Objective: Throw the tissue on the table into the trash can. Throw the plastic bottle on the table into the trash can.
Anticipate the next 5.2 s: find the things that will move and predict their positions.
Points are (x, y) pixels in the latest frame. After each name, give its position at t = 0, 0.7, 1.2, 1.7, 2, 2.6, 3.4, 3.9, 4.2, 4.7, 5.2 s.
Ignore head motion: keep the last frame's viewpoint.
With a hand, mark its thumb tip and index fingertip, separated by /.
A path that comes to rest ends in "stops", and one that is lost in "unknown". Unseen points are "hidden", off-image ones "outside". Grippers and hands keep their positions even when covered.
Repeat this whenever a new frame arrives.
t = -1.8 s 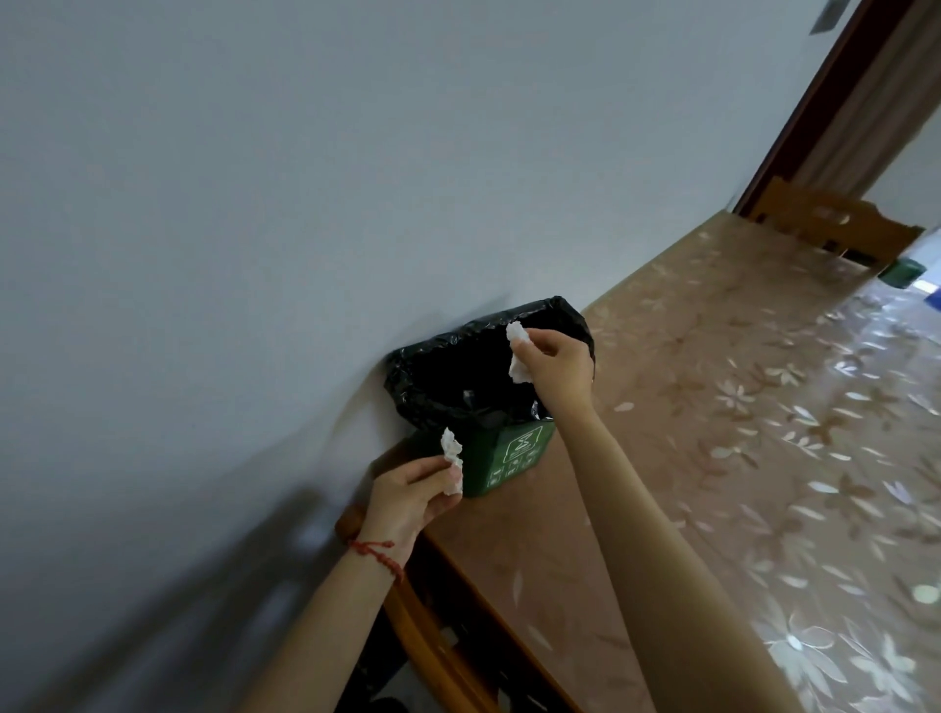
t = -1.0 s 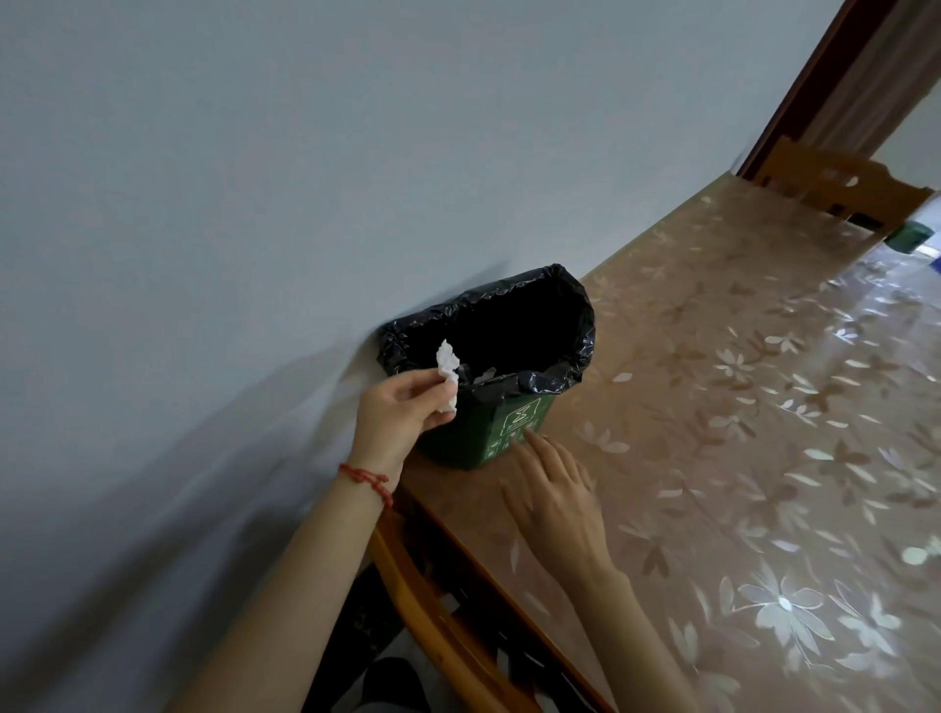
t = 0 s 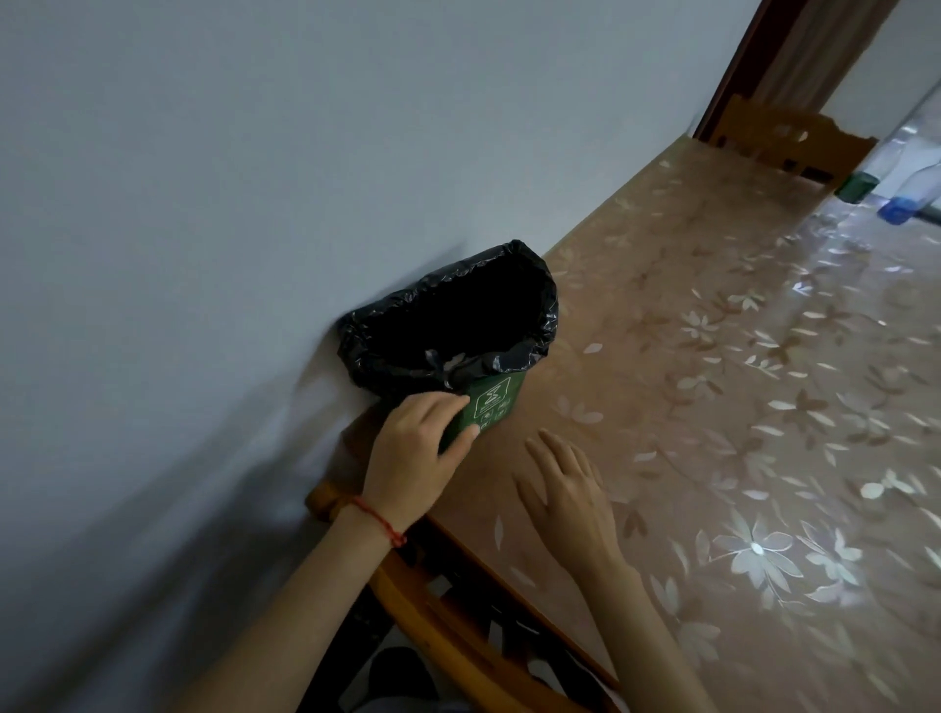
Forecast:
left hand: (472, 428)/(462, 400) (579, 512)/(578, 462) (714, 665)/(728, 614) outside outside outside outside unknown
right hand: (519, 477)/(529, 443) (667, 598)/(695, 572) outside outside outside outside unknown

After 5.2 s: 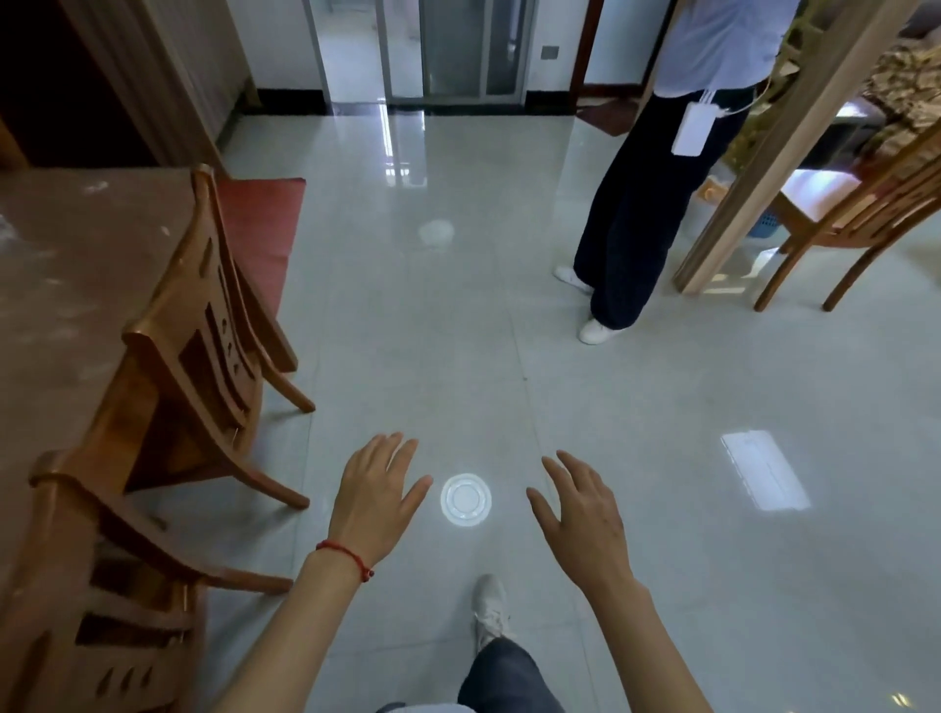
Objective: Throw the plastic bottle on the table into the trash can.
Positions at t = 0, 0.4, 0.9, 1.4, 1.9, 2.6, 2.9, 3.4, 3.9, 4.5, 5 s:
left hand: (428, 474)/(411, 436) (456, 328)/(433, 315) (380, 211)/(365, 199) (342, 151)/(328, 144) (298, 89)/(284, 83) (214, 46)/(198, 52) (181, 48)/(161, 46) (133, 16)/(117, 43) (36, 12)/(19, 40) outside outside
right hand: (532, 491)/(546, 458) (535, 340)/(543, 320) (450, 216)/(459, 206) (407, 154)/(414, 147) (355, 84)/(359, 81) (260, 45)/(263, 44) (219, 36)/(215, 32) (162, 23)/(152, 21) (73, 27)/(58, 24) outside outside

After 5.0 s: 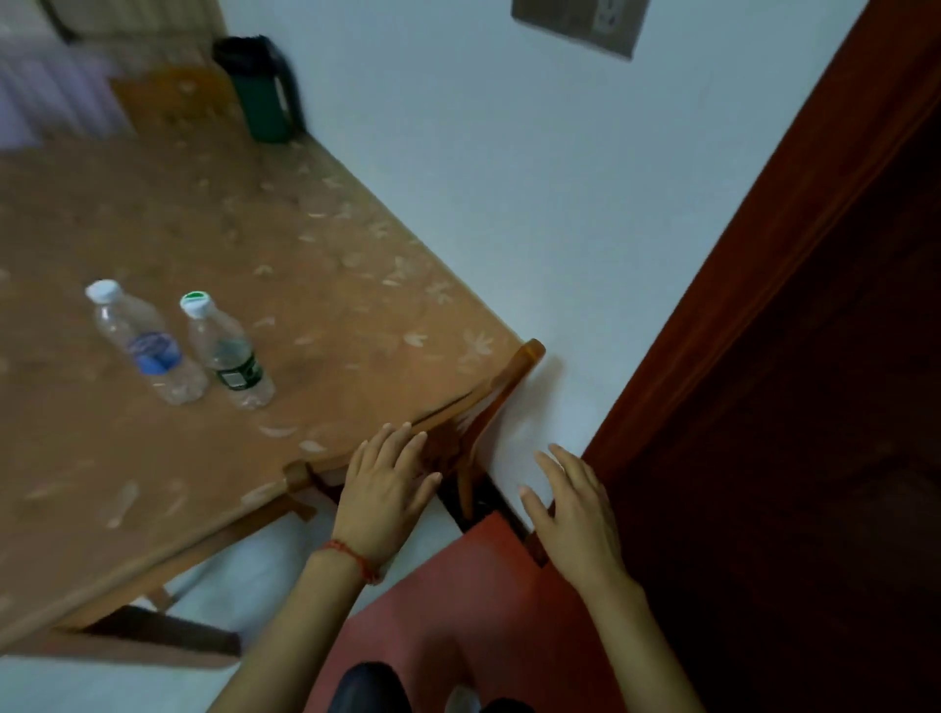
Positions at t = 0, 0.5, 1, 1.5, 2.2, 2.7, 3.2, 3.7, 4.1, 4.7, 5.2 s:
clear plastic bottle with green label: (231, 354) (231, 354) (231, 354) (231, 354) (251, 372) (270, 374) (238, 396) (154, 465) (8, 593) outside outside
clear plastic bottle with blue label: (148, 345) (148, 345) (148, 345) (148, 345) (148, 345) (149, 345) (95, 430) (4, 606) outside outside outside
left hand: (438, 469)/(421, 428) (300, 471)/(268, 444) (192, 411)/(164, 392) (112, 365)/(112, 382) (125, 323)/(78, 314) (151, 320)/(105, 309) (60, 387)/(28, 383) outside outside unknown
right hand: (521, 482)/(535, 447) (394, 445)/(398, 408) (285, 386)/(294, 355) (204, 353)/(229, 302) (223, 354)/(236, 330) (244, 357)/(255, 335) (210, 369)/(215, 347) (111, 443)/(108, 424) outside outside outside

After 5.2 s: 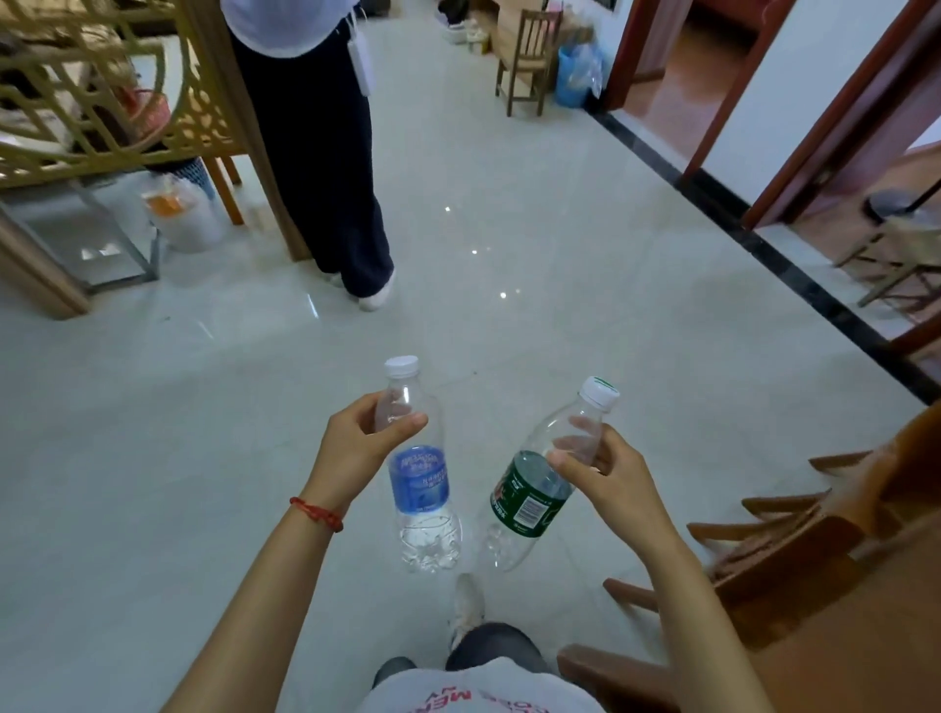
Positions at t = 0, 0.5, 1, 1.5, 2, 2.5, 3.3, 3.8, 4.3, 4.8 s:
clear plastic bottle with green label: (541, 476) (553, 330) (602, 286) (725, 274) (865, 221) outside outside outside outside outside
clear plastic bottle with blue label: (418, 468) (464, 308) (541, 240) (668, 232) (796, 194) (883, 149) outside outside outside outside
left hand: (420, 410)/(412, 393) (474, 264)/(471, 251) (566, 209)/(570, 198) (699, 202)/(703, 194) (831, 163)/(831, 157) (917, 126)/(921, 119) outside outside outside outside
right hand: (548, 452)/(564, 416) (561, 306)/(579, 289) (615, 269)/(641, 269) (739, 262)/(759, 266) (887, 204)/(892, 218) outside outside outside outside outside

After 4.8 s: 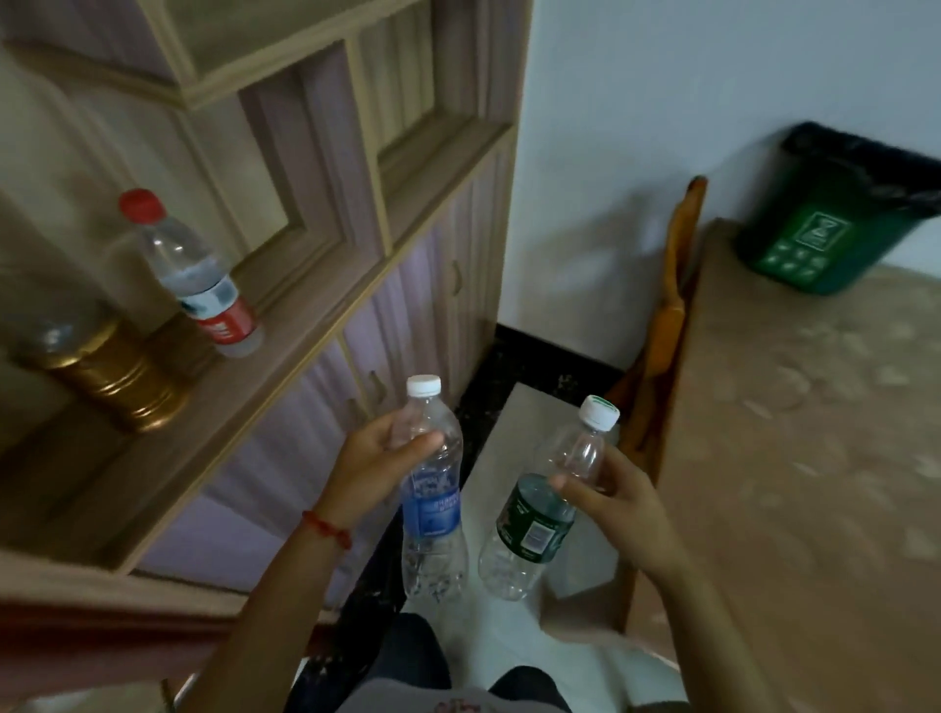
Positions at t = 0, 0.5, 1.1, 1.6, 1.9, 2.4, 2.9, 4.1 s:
clear plastic bottle with green label: (545, 500) (590, 356) (625, 225) (671, 161) (707, 127) (773, 103) (880, 52) (860, 146)
clear plastic bottle with blue label: (431, 490) (499, 329) (554, 210) (607, 151) (648, 116) (720, 111) (750, 127) (782, 92)
left hand: (437, 433)/(439, 416) (512, 289)/(515, 273) (564, 184)/(568, 171) (624, 123)/(619, 120) (665, 81)/(665, 92) (758, 77)/(761, 86) (786, 90)/(792, 96) (807, 52)/(809, 59)
right hand: (553, 480)/(557, 449) (601, 338)/(610, 328) (634, 217)/(643, 206) (687, 150)/(689, 147) (720, 121)/(727, 115) (797, 100)/(808, 98) (921, 38)/(933, 42) (810, 179)/(853, 184)

